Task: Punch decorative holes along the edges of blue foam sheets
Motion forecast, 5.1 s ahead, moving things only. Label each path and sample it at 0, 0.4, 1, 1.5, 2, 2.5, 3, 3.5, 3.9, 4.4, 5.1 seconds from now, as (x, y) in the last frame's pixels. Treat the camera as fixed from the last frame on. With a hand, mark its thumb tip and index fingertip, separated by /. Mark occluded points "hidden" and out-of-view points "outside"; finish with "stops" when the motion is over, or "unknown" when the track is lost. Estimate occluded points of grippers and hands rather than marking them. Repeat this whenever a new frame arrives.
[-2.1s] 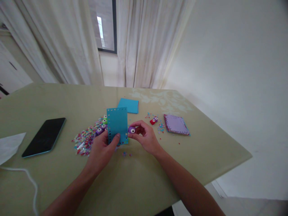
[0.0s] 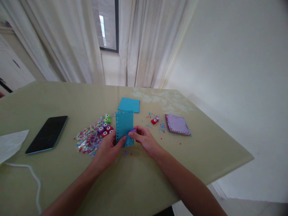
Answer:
blue sheet with punched edges: (125, 128) (123, 126) (109, 119) (110, 121) (122, 127) (123, 127) (123, 127) (126, 130) stops
purple craft punch: (133, 131) (134, 131) (149, 123) stops
green craft punch: hidden hidden (128, 139) (130, 139) (136, 127) (136, 128) (135, 129) (134, 131) stops
left hand: (129, 136)/(129, 132) (127, 134)/(127, 129) (116, 126)/(115, 124) (116, 126)/(115, 124) (127, 133)/(125, 129) (127, 133)/(126, 130) (126, 133)/(125, 130) (129, 135)/(129, 133) stops
right hand: (128, 134)/(130, 132) (128, 134)/(130, 129) (150, 124)/(147, 122) (128, 142)/(127, 137) (133, 129)/(134, 126) (131, 131)/(136, 127) (129, 134)/(133, 128) (131, 132)/(132, 134) (131, 130)/(132, 133) (129, 134)/(130, 134) (128, 135)/(129, 135)

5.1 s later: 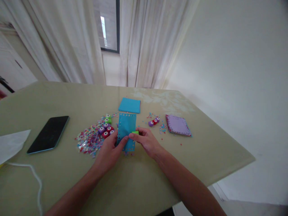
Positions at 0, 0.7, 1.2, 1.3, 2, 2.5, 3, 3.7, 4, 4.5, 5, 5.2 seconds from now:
blue sheet with punched edges: (126, 131) (123, 132) (124, 132) (119, 130) (104, 124) (112, 127) (120, 132) (122, 136) (122, 137) (124, 138) stops
green craft punch: (135, 133) (132, 135) (135, 132) (135, 130) (143, 126) (148, 124) stops
red craft punch: (123, 140) (123, 140) (123, 140) (123, 140) (123, 140) (130, 136) (133, 131) (131, 133) (130, 134) (132, 134) stops
left hand: (130, 136)/(129, 134) (132, 139)/(130, 137) (128, 134)/(129, 134) (124, 130)/(126, 131) (112, 123)/(110, 123) (119, 128)/(117, 127) (127, 134)/(124, 135) (129, 136)/(126, 132) (127, 133)/(125, 132) (129, 135)/(126, 131) stops
right hand: (128, 136)/(129, 135) (124, 139)/(130, 141) (127, 136)/(129, 135) (130, 133)/(132, 128) (139, 129)/(137, 123) (127, 138)/(129, 133) (127, 136)/(131, 129) (129, 134)/(132, 128) (130, 133)/(130, 130) (128, 134)/(127, 137) stops

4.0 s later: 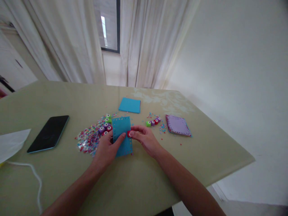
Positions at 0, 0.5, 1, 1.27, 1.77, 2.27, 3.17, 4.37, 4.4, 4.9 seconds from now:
blue sheet with punched edges: (122, 136) (124, 138) (125, 139) (125, 140) (125, 140) (124, 139) (124, 138) (102, 125) (102, 125) (118, 131)
red craft punch: (130, 134) (132, 134) (133, 133) (133, 133) (134, 133) (133, 133) (134, 133) (147, 124) stops
purple craft punch: hidden hidden hidden hidden hidden hidden hidden (118, 140) (119, 141) (133, 129)
left hand: (127, 133)/(125, 131) (129, 134)/(126, 131) (128, 134)/(127, 132) (129, 135)/(127, 132) (129, 135)/(128, 132) (127, 131)/(126, 129) (132, 136)/(130, 133) (107, 122)/(106, 122) (108, 122)/(107, 122) (122, 130)/(120, 130)
right hand: (130, 133)/(130, 129) (128, 133)/(127, 137) (128, 132)/(128, 136) (128, 133)/(128, 136) (127, 134)/(127, 137) (126, 134)/(129, 137) (127, 135)/(131, 140) (121, 144)/(118, 133) (121, 145)/(117, 134) (128, 134)/(131, 126)

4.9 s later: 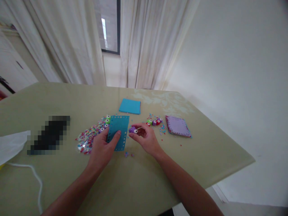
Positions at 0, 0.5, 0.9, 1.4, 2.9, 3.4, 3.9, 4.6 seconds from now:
blue sheet with punched edges: (118, 132) (122, 136) (124, 136) (124, 138) hidden (125, 139) (125, 140) (123, 140)
left hand: (122, 131)/(121, 131) (127, 136)/(125, 138) (127, 134)/(126, 134) (128, 136)/(125, 139) unknown
right hand: (129, 135)/(131, 127) (127, 138)/(132, 128) (131, 132)/(132, 130) (131, 131)/(131, 132) (129, 134)/(130, 135) (129, 133)/(130, 135) (128, 135)/(130, 134) (125, 138)/(128, 137)

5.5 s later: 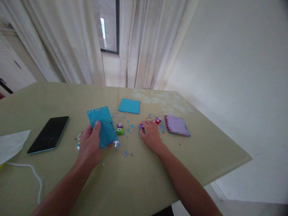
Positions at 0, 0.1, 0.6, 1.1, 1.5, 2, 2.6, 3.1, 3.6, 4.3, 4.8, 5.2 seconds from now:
blue sheet with punched edges: (103, 126) (100, 126) (109, 127) (113, 128) (118, 133) (118, 133) (120, 137) (122, 139) (121, 138) (123, 141) stops
green craft punch: (120, 131) (120, 131) (123, 134) (130, 126) (131, 126) (131, 126) (129, 127) (129, 127) (129, 128) (130, 131) stops
left hand: (102, 120)/(106, 122) (102, 120)/(103, 120) (114, 125)/(113, 125) (118, 126)/(116, 124) (123, 130)/(120, 128) (122, 130)/(120, 129) (124, 132)/(122, 133) (127, 135)/(124, 132) (126, 133)/(123, 129) (128, 135)/(126, 129) stops
right hand: (142, 129)/(139, 125) (143, 128)/(141, 124) (124, 138)/(121, 132) (126, 129)/(127, 124) (127, 131)/(129, 121) (127, 131)/(129, 124) (128, 132)/(130, 124) (129, 129)/(132, 124) (128, 130)/(132, 125) (128, 130)/(129, 129) (128, 130)/(129, 130) (127, 130)/(128, 132)

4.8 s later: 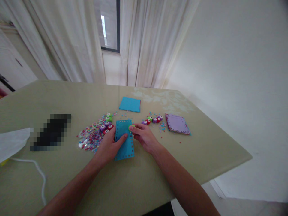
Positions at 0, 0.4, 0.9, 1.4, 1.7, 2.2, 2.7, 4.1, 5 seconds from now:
blue sheet with punched edges: (125, 139) (125, 139) (125, 141) (122, 142) (122, 142) (122, 141) (122, 139) (121, 141) (119, 137)
left hand: (130, 133)/(127, 127) (129, 133)/(127, 128) (129, 134)/(127, 128) (129, 131)/(126, 128) (130, 132)/(126, 130) (130, 133)/(126, 131) (129, 131)/(125, 127) (131, 135)/(128, 133) (124, 128)/(122, 127)
right hand: (129, 127)/(130, 128) (128, 128)/(129, 130) (126, 130)/(127, 130) (125, 131)/(125, 130) (124, 133)/(124, 131) (124, 133)/(124, 131) (124, 132)/(125, 130) (123, 134)/(123, 132) (128, 128)/(132, 124)

